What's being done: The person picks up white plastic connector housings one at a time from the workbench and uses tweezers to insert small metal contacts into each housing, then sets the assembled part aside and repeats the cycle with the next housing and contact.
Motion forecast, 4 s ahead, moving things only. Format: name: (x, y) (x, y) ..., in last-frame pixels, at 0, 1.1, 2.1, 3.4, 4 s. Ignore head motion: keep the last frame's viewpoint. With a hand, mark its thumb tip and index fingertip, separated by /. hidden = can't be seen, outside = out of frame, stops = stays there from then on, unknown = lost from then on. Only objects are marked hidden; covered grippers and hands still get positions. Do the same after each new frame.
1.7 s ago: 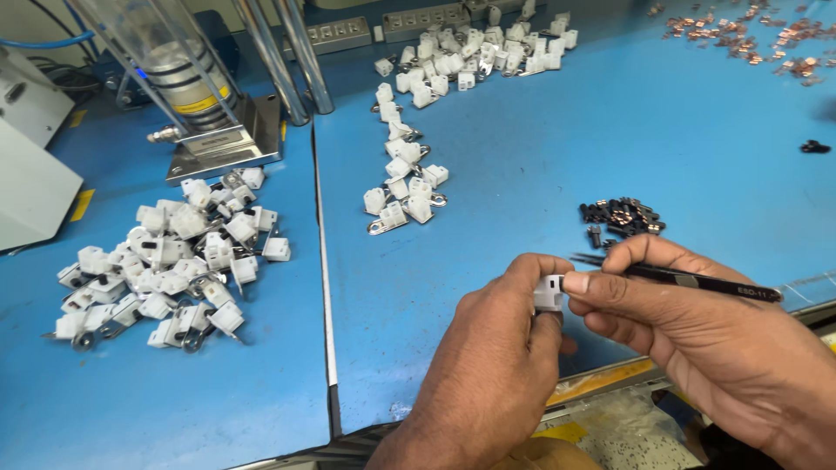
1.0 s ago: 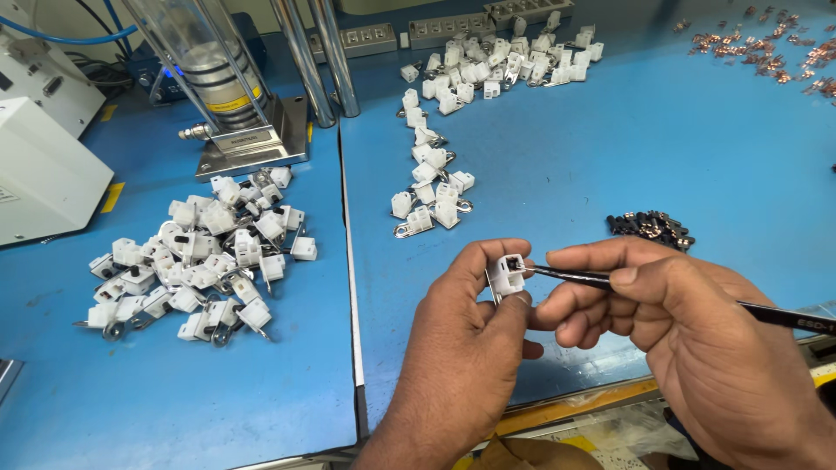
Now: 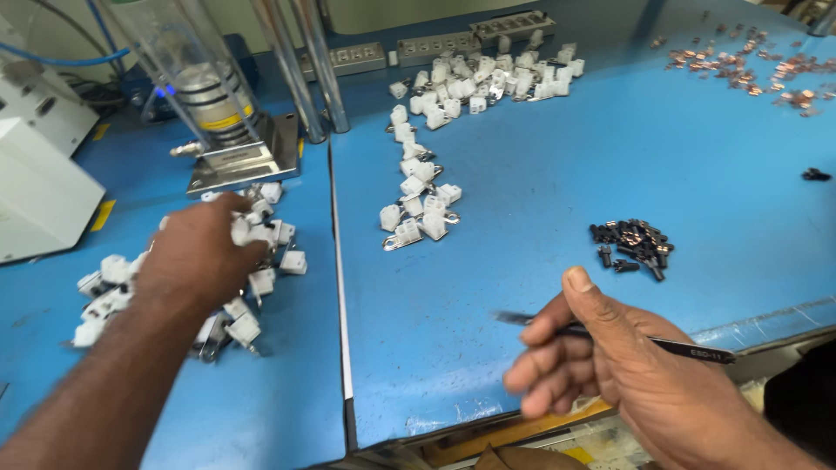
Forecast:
black metal tweezers: (617, 337) (697, 254) (683, 291) (645, 350) (678, 322)
white connector housing: (405, 234) (424, 258) (505, 315) (532, 345) hidden
black and copper contact: hidden (607, 259) (517, 304) hidden hidden
left hand: (275, 244)/(262, 206) (446, 252)/(429, 251) (529, 321)/(514, 286) (523, 362)/(528, 334) (385, 230)/(360, 204)
right hand: (583, 288)/(545, 338) (627, 259)/(650, 257) (655, 255)/(598, 271) (602, 326)/(557, 343) (603, 314)/(620, 306)

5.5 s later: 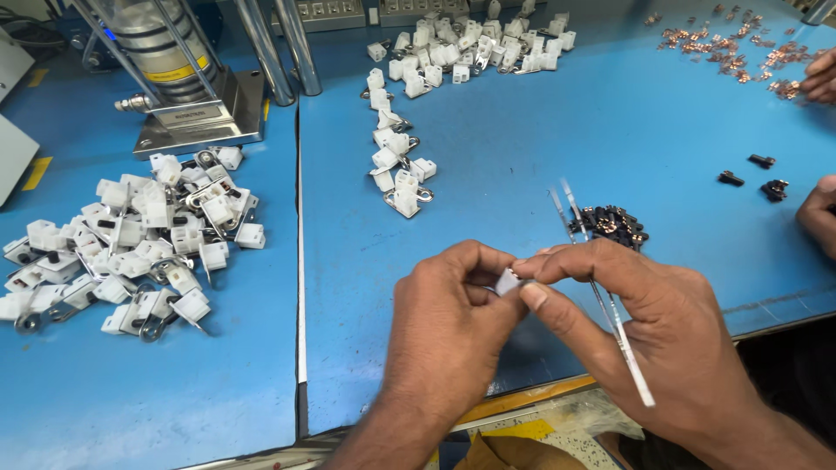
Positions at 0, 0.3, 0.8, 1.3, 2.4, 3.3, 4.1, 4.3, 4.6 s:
black metal tweezers: (606, 295) (667, 276) (659, 310) (638, 307) (711, 302) (706, 263) (664, 275) (669, 280) (645, 301)
white connector housing: (508, 283) (497, 272) (493, 286) (497, 299) hidden hidden hidden hidden hidden
white connector housing: (406, 202) (406, 202) (406, 202) (406, 202) (406, 202) (480, 292) (497, 276) (487, 276) (483, 276)
black and copper contact: (517, 273) (493, 267) (494, 281) (505, 297) hidden hidden hidden hidden hidden
black and copper contact: hidden hidden hidden hidden hidden (599, 267) (503, 267) (493, 269) (488, 270)
left hand: (531, 288)/(520, 281) (512, 281)/(501, 270) (503, 302)/(498, 283) (506, 313)/(506, 297) (299, 180)/(273, 153) (507, 298)/(507, 278) (522, 286)/(516, 254) (507, 293)/(507, 255) (494, 294)/(496, 263)
right hand: (545, 296)/(535, 274) (624, 234)/(558, 232) (614, 294)/(553, 279) (601, 297)/(545, 295) (623, 289)/(635, 296) (627, 268)/(641, 256) (644, 231)/(579, 250) (643, 255)/(586, 238) (613, 293)/(559, 271)

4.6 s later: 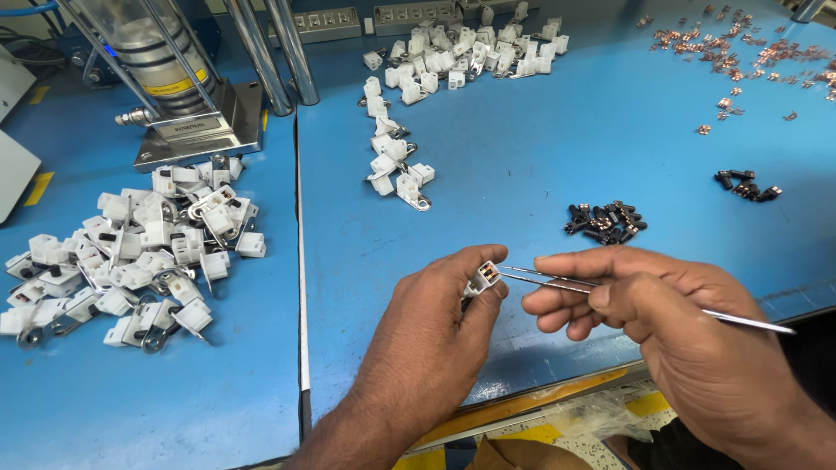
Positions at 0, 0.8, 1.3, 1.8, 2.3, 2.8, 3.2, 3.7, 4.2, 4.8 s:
black metal tweezers: (647, 299) (617, 312) (596, 319) (584, 308) (693, 227) (700, 198) (649, 241) (650, 295) (629, 286) (592, 297)
white connector housing: (483, 278) (485, 303) (404, 265) hidden hidden hidden hidden hidden hidden hidden
white connector housing: (381, 184) (381, 184) (381, 184) (381, 184) (410, 249) (501, 271) (537, 251) (496, 257) (503, 272) (366, 233)
black and copper contact: (489, 273) (492, 300) hidden hidden hidden hidden hidden hidden hidden hidden
black and copper contact: hidden hidden hidden hidden hidden (608, 206) (548, 239) (499, 249) (509, 265) hidden
left hand: (495, 296)/(497, 266) (486, 313)/(502, 283) (394, 278)/(415, 255) (389, 210)/(377, 168) (392, 219)/(407, 237) (523, 288)/(505, 246) (551, 269)/(535, 221) (514, 278)/(494, 235) (513, 290)/(504, 246) (371, 251)/(369, 217)
right hand: (614, 292)/(559, 272) (575, 303)/(530, 303) (564, 281)/(524, 312) (530, 330)/(547, 332) (632, 239)/(658, 237) (628, 209)/(650, 199) (572, 242)/(598, 233) (625, 265)/(563, 250) (600, 268)/(551, 265) (581, 254)/(529, 283)

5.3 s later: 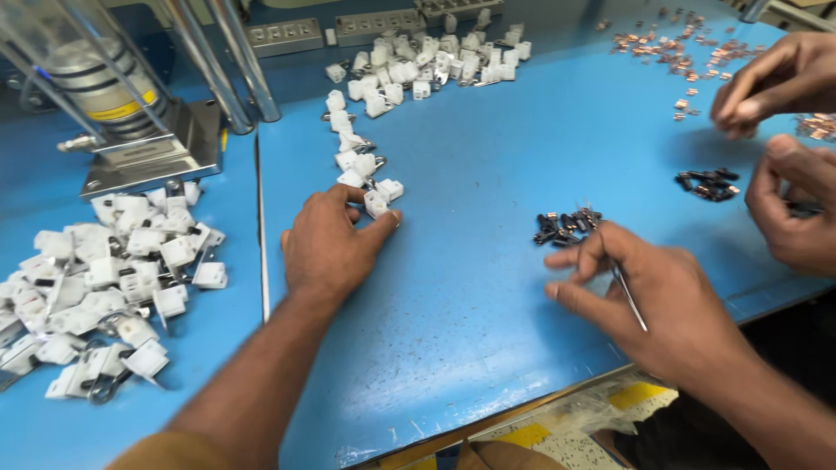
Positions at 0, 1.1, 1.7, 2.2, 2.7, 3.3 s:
black metal tweezers: (618, 277) (612, 206) (665, 204) (652, 260) (625, 269) (570, 327)
white connector housing: (376, 204) (494, 249) (474, 253) (474, 254) (475, 271) (172, 213)
black and copper contact: hidden (508, 227) (478, 241) (482, 241) (481, 262) hidden
left hand: (393, 221)/(359, 202) (506, 286)/(495, 241) (490, 284)/(478, 232) (486, 286)/(472, 229) (481, 295)/(480, 256) (196, 238)/(174, 193)
right hand: (561, 293)/(592, 282) (547, 234)/(569, 208) (631, 168)/(568, 188) (610, 245)/(556, 240) (589, 244)/(542, 258) (520, 316)/(505, 324)

